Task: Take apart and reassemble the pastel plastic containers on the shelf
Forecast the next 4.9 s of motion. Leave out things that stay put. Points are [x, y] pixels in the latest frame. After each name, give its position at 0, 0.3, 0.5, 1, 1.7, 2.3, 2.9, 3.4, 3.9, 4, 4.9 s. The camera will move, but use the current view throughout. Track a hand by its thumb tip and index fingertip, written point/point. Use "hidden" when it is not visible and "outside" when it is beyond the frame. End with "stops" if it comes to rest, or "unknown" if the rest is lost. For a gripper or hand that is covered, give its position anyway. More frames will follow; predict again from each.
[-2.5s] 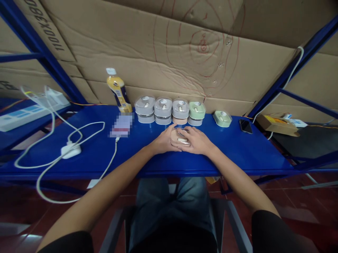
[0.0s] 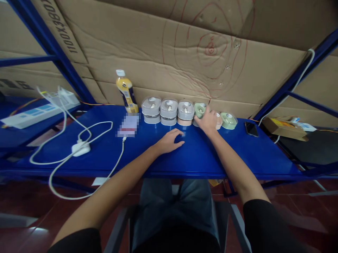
green plastic container: [201, 110] [210, 106] [204, 114] [186, 138] [188, 136] [182, 132] [187, 139] [187, 137] [234, 110] [231, 112] [231, 115]
clear plastic lid: [201, 108] [210, 103] [205, 111] [186, 136] [206, 122] [201, 128] [187, 137] [187, 135] [234, 108] [231, 110] hidden
left hand: [184, 142]/[185, 136] [186, 143]/[185, 132] [184, 138]/[181, 122] [185, 150]/[183, 126] [185, 143]/[186, 139] [182, 139]/[179, 126] [187, 151]/[185, 126] [185, 145]/[183, 127] [182, 133]/[181, 127] stops
right hand: [196, 116]/[207, 107] [206, 112]/[218, 102] [208, 123]/[209, 108] [188, 152]/[184, 128] [201, 127]/[202, 117] [195, 137]/[195, 122] [185, 151]/[181, 131] [190, 151]/[186, 128] [227, 113]/[242, 108] [225, 115]/[240, 110] [193, 127]/[201, 122]

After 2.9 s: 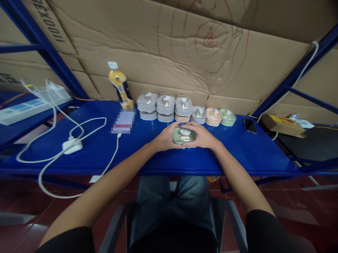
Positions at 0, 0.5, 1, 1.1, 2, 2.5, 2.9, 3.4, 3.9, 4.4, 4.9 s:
green plastic container: [184, 136] [184, 134] [233, 106] [230, 109] stops
grey plastic container: [199, 115] [199, 115] [199, 115] [199, 115] [198, 122] [185, 135] [184, 136] [175, 126] [179, 128] [185, 137] [185, 135]
clear plastic lid: [184, 134] [184, 132] [233, 104] [230, 107] hidden hidden hidden hidden hidden hidden hidden
clear plastic lid: hidden hidden hidden hidden [198, 120] [186, 133] [192, 126] [202, 128] [204, 121] [185, 134] [185, 133]
left hand: [185, 148]/[182, 122] [182, 142]/[181, 123] [180, 130]/[178, 124] [179, 129]/[177, 124] [178, 128]/[176, 124] [183, 146]/[180, 122] [182, 146]/[184, 126] [174, 134]/[174, 127] [177, 136]/[177, 122] [182, 149]/[183, 122] [181, 147]/[180, 121]
right hand: [182, 148]/[178, 128] [187, 148]/[183, 124] [226, 109]/[241, 104] [224, 112]/[239, 106] [191, 124]/[199, 119] [187, 146]/[183, 124] [189, 134]/[190, 119] [199, 135]/[201, 122] [200, 130]/[201, 115] [183, 146]/[178, 127] [186, 148]/[182, 125]

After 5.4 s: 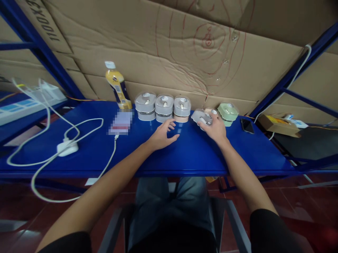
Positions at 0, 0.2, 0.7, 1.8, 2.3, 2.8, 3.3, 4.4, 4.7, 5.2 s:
grey plastic container: [182, 107] [182, 107] [182, 107] [183, 105] [185, 131] [182, 135] [183, 132] [184, 136] [184, 135] [188, 129]
clear plastic lid: hidden hidden hidden [183, 103] [185, 127] [181, 133] [202, 121] [184, 134] [184, 133] [189, 127]
left hand: [178, 135]/[176, 121] [178, 135]/[177, 123] [177, 135]/[176, 123] [177, 134]/[176, 125] [178, 135]/[176, 121] [181, 147]/[179, 122] [180, 140]/[182, 135] [183, 148]/[180, 122] [181, 147]/[179, 123] [179, 138]/[175, 119]
right hand: [199, 122]/[209, 113] [193, 125]/[205, 117] [192, 130]/[200, 135] [180, 107]/[190, 102] [193, 139]/[185, 125] [180, 145]/[179, 124] [198, 127]/[199, 117] [182, 147]/[179, 126] [185, 149]/[180, 126] [189, 141]/[189, 119]

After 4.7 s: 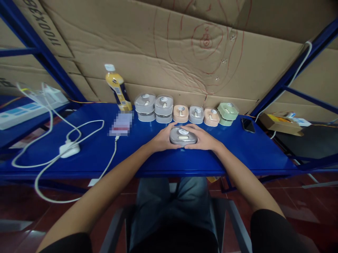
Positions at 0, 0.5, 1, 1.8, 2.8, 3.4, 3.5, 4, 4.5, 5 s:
grey plastic container: [183, 136] [188, 129] [212, 109] stops
pink plastic container: [181, 113] [181, 113] [181, 113] [179, 116] [185, 129] [182, 134] [183, 133] [172, 127] [183, 133] [184, 133]
clear plastic lid: [183, 134] [188, 127] [212, 107] hidden hidden hidden hidden hidden hidden hidden
clear plastic lid: hidden hidden hidden [181, 114] [183, 127] [200, 123] [200, 123] [200, 129] [190, 128] [185, 131]
left hand: [181, 147]/[179, 123] [179, 139]/[174, 120] [178, 135]/[176, 124] [174, 130]/[172, 123] [172, 124]/[173, 120] [179, 142]/[183, 133] [180, 141]/[183, 134] [170, 132]/[169, 128] [182, 144]/[180, 122] [183, 145]/[179, 120]
right hand: [185, 149]/[180, 126] [188, 142]/[188, 119] [206, 110]/[217, 105] [176, 130]/[178, 116] [180, 135]/[186, 121] [196, 130]/[195, 118] [197, 130]/[197, 119] [199, 138]/[197, 122] [190, 140]/[187, 120] [186, 144]/[180, 125]

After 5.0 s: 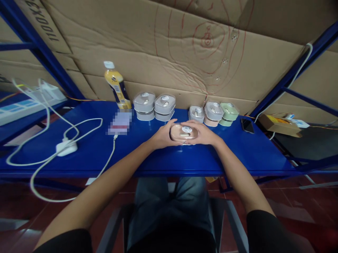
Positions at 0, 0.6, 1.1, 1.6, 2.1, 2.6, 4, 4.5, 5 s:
pink plastic container: [184, 133] [185, 133] [184, 126] [180, 116] [184, 112] stops
grey plastic container: [165, 104] [165, 104] [165, 104] [168, 102] [173, 99] [180, 133] [184, 133] [184, 137] [180, 119]
clear plastic lid: [184, 131] [185, 130] [184, 124] [180, 115] hidden hidden hidden hidden hidden
left hand: [182, 145]/[178, 119] [182, 144]/[179, 122] [168, 124]/[169, 112] [175, 109]/[165, 97] [180, 108]/[169, 93] [180, 148]/[181, 121] [182, 147]/[180, 122] [184, 150]/[184, 123] [180, 130]/[173, 110]
right hand: [185, 144]/[179, 124] [186, 143]/[181, 123] [185, 139]/[190, 124] [181, 124]/[182, 118] [187, 117]/[188, 121] [177, 147]/[176, 120] [184, 143]/[182, 123] [181, 147]/[178, 127] [202, 115]/[197, 112]

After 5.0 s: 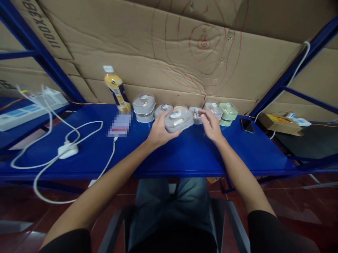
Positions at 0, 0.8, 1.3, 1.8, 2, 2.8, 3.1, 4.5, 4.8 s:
grey plastic container: [178, 119] [198, 109] stops
grey plastic container: [162, 111] [162, 111] [165, 113] [180, 138] [180, 135] [179, 133] [167, 127] [171, 137] [159, 127]
clear plastic lid: hidden hidden [165, 111] [180, 135] [180, 133] [201, 127] [202, 131] [172, 135] [159, 124]
left hand: [180, 131]/[172, 111] [202, 107]/[190, 102] [169, 120]/[167, 111] [177, 150]/[184, 137] [179, 148]/[182, 124] [175, 140]/[177, 135] [165, 134]/[164, 130] [172, 148]/[165, 131] [167, 136]/[154, 125]
right hand: [201, 116]/[196, 112] [218, 108]/[210, 113] [216, 108]/[210, 115] [179, 151]/[177, 123] [177, 150]/[177, 122] [198, 136]/[198, 123] [201, 141]/[199, 125] [173, 149]/[174, 123] [176, 141]/[176, 125]

